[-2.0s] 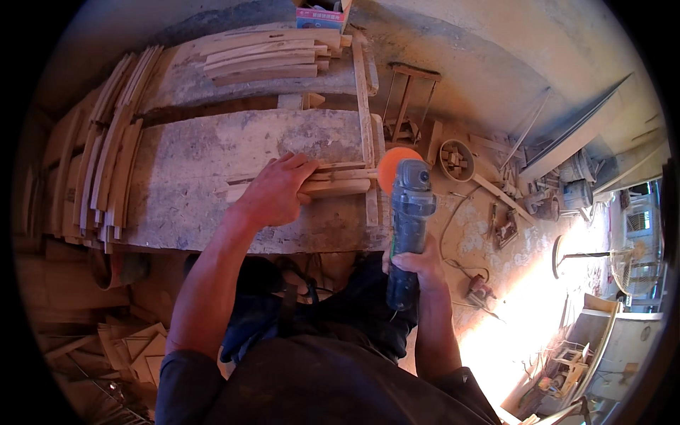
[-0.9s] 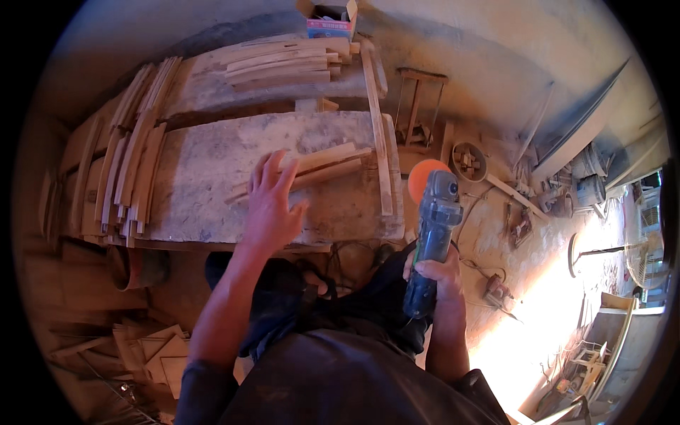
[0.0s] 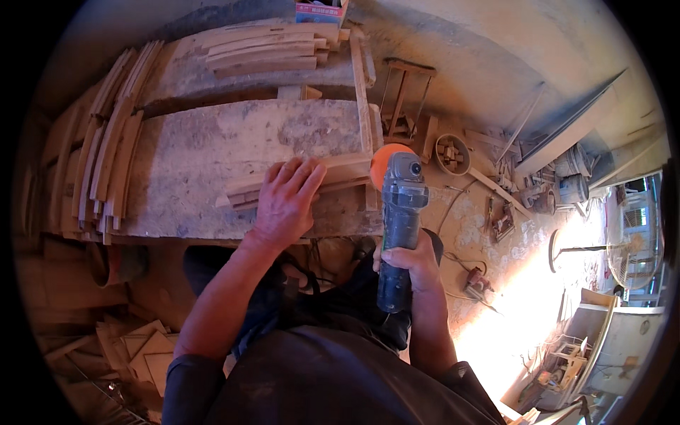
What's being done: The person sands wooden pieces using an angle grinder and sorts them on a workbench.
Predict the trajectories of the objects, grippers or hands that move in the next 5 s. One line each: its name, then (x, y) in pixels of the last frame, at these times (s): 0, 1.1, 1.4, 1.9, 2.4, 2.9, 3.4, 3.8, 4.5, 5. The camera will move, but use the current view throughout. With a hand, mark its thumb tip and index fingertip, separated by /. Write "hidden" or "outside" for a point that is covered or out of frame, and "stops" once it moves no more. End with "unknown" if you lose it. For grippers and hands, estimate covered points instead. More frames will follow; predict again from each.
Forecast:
angle grinder with orange disc: (401, 216) (402, 217) (415, 219) (401, 199) (428, 229) (465, 234) (470, 212) (461, 207) (436, 252) (412, 225)
bundle of curved wooden slats: (302, 180) (301, 179) (303, 172) (298, 170) (308, 169) (276, 33) (272, 40) stops
bundle of curved wooden slats: (109, 151) (109, 151) (109, 151) (109, 151) (109, 151) (109, 151) (109, 151) (112, 153) (299, 184) (300, 182)
left hand: (310, 195)/(321, 166) (311, 196)/(320, 168) (314, 187)/(316, 156) (316, 185)/(317, 153) (303, 187)/(302, 151) (269, 55)/(274, 31) (223, 79)/(209, 54) (126, 143)/(114, 144) (290, 204)/(291, 172) (290, 201)/(302, 170)
right hand: (390, 255)/(385, 238) (392, 255)/(386, 236) (401, 258)/(395, 238) (392, 241)/(386, 218) (418, 262)/(412, 238) (451, 266)/(447, 245) (452, 250)/(449, 224) (446, 251)/(444, 220) (419, 290)/(418, 257) (396, 266)/(394, 242)

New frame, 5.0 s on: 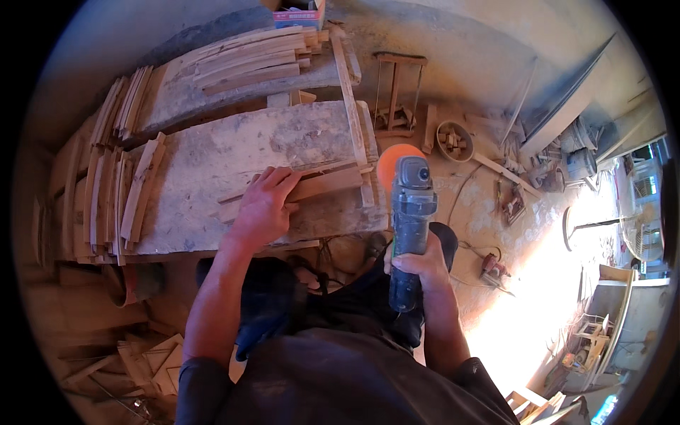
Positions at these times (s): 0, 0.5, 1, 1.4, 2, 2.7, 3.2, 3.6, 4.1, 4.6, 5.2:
angle grinder with orange disc: (410, 218) (402, 208) (403, 204) (399, 199) (427, 219) (433, 229) (418, 223) (401, 220) (405, 219) (405, 219) (397, 219)
bundle of curved wooden slats: (294, 187) (290, 187) (290, 188) (290, 187) (271, 167) (276, 178) (291, 188) stops
left hand: (289, 206)/(296, 175) (293, 207)/(299, 176) (293, 207)/(298, 175) (291, 207)/(297, 175) (273, 178)/(256, 153) (271, 196)/(278, 164) (299, 203)/(308, 173) (310, 208)/(311, 177) stops
right hand: (397, 260)/(395, 236) (394, 251)/(389, 233) (400, 248)/(392, 226) (397, 244)/(389, 219) (417, 258)/(410, 230) (420, 273)/(415, 241) (404, 266)/(402, 238) (392, 263)/(386, 244) (394, 262)/(389, 241) (394, 261)/(388, 240) (390, 258)/(384, 242)

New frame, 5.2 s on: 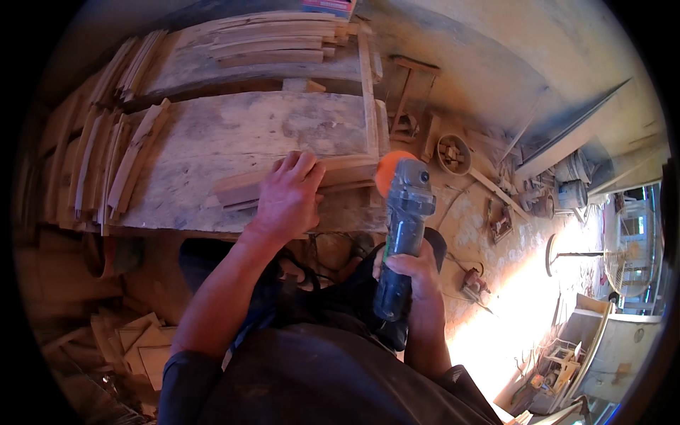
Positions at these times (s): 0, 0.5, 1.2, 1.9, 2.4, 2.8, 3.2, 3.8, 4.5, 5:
angle grinder with orange disc: (405, 223) (422, 232) (420, 226) (423, 232) (410, 212) (412, 209) (405, 214) (416, 222) (420, 237) (443, 219)
bundle of curved wooden slats: (297, 180) (297, 172) (300, 171) (288, 161) (291, 168) (291, 174) (292, 187) (286, 183) (286, 164) (263, 129)
left hand: (317, 198)/(323, 167) (320, 184)/(321, 151) (322, 183)/(319, 159) (294, 216)/(291, 203) (300, 177)/(298, 151) (303, 188)/(306, 163) (304, 210)/(316, 184) (307, 203)/(316, 180) (290, 182)/(289, 150) (259, 147)/(262, 115)
right hand: (395, 261)/(388, 244) (408, 268)/(401, 243) (409, 263)/(402, 237) (411, 268)/(405, 240) (395, 250)/(391, 231) (401, 247)/(394, 226) (394, 253)/(389, 238) (411, 257)/(400, 239) (417, 260)/(409, 242) (441, 246)/(430, 226)

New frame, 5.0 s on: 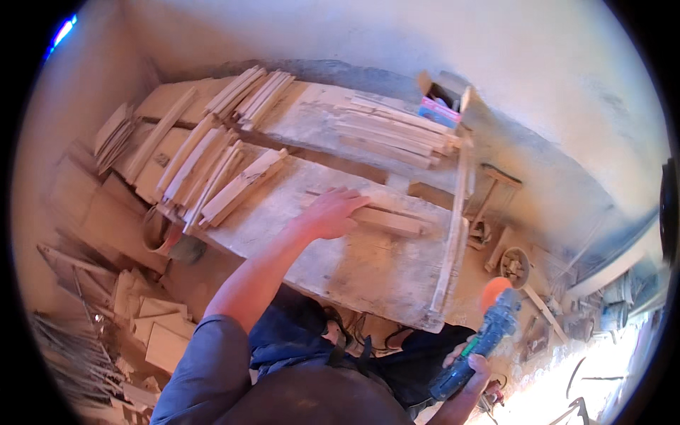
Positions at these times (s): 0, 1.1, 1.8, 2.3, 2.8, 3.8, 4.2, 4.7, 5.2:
angle grinder with orange disc: (486, 336) (518, 387) (507, 370) (490, 355) (467, 347) (457, 333) (457, 328) (457, 325) (465, 339)
bundle of knotted wooden slats: (243, 187) (253, 188) (244, 198) (371, 278) (403, 280) (400, 265) stops
left hand: (357, 227)/(368, 200) (246, 185)/(240, 165) (240, 194)/(233, 176) (360, 284)/(372, 264) (388, 273)/(399, 258) (407, 277)/(412, 248) (408, 277)/(413, 248) (409, 276)/(412, 248) (402, 275)/(398, 249)
right hand: (476, 358)/(473, 338) (515, 402)/(522, 371) (490, 396)/(498, 364) (466, 380)/(475, 349) (444, 374)/(447, 350) (436, 361)/(436, 343) (438, 356)/(438, 340) (438, 354)/(438, 339) (443, 364)/(442, 347)

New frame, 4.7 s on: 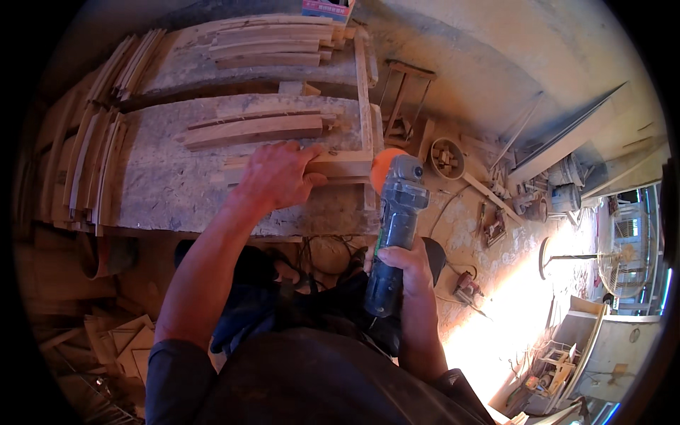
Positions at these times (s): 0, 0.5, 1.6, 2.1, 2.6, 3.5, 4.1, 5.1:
angle grinder with orange disc: (396, 218) (412, 231) (411, 216) (417, 227) (411, 227) (399, 229) (406, 238) (406, 224)
bundle of knotted wooden slats: (300, 168) (301, 163) (302, 164) (284, 183) (284, 168) (292, 200) (294, 192) (300, 191)
left hand: (321, 180)/(316, 150) (315, 182)/(302, 156) (313, 183)/(295, 161) (265, 185)/(278, 193) (293, 179)/(288, 148) (311, 215)/(316, 181) (309, 208)/(314, 177) (314, 208)/(318, 172)
right hand: (387, 256)/(381, 240) (398, 267)/(390, 248) (397, 253)/(392, 229) (404, 262)/(397, 238) (397, 264)/(390, 242) (388, 269)/(382, 247) (394, 274)/(387, 253) (396, 266)/(388, 241)

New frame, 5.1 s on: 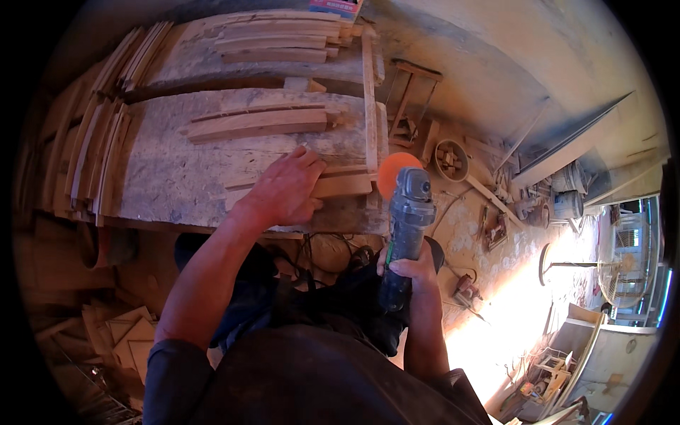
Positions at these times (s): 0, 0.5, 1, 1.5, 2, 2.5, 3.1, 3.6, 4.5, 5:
angle grinder with orange disc: (407, 223) (406, 220) (424, 234) (420, 234) (425, 274) (424, 269) (437, 236) (430, 238) (411, 249) (414, 254)
bundle of curved wooden slats: (259, 121) (259, 121) (259, 121) (259, 121) (259, 121) (255, 107) (154, 93) stops
bundle of knotted wooden slats: (302, 186) (301, 185) (295, 160) (271, 160) (270, 131) (261, 119) (162, 95) stops
bundle of narrow wooden slats: (112, 160) (112, 160) (112, 160) (112, 160) (112, 160) (112, 160) (112, 160) (110, 158) (115, 176) (147, 194)
left hand: (315, 203)/(320, 168) (316, 202)/(319, 165) (309, 167)/(301, 144) (284, 176)/(283, 151) (271, 143)/(282, 103) (257, 130)/(269, 100) (177, 97)/(159, 86) (126, 178)/(113, 172) (128, 215)/(114, 203) (150, 245)/(135, 216)
right hand: (395, 265)/(388, 239) (394, 260)/(387, 238) (408, 270)/(404, 239) (412, 268)/(405, 237) (410, 304)/(410, 275) (408, 302)/(413, 271) (416, 257)/(427, 231) (409, 259)/(426, 228) (403, 278)/(402, 244) (398, 289)/(397, 256)

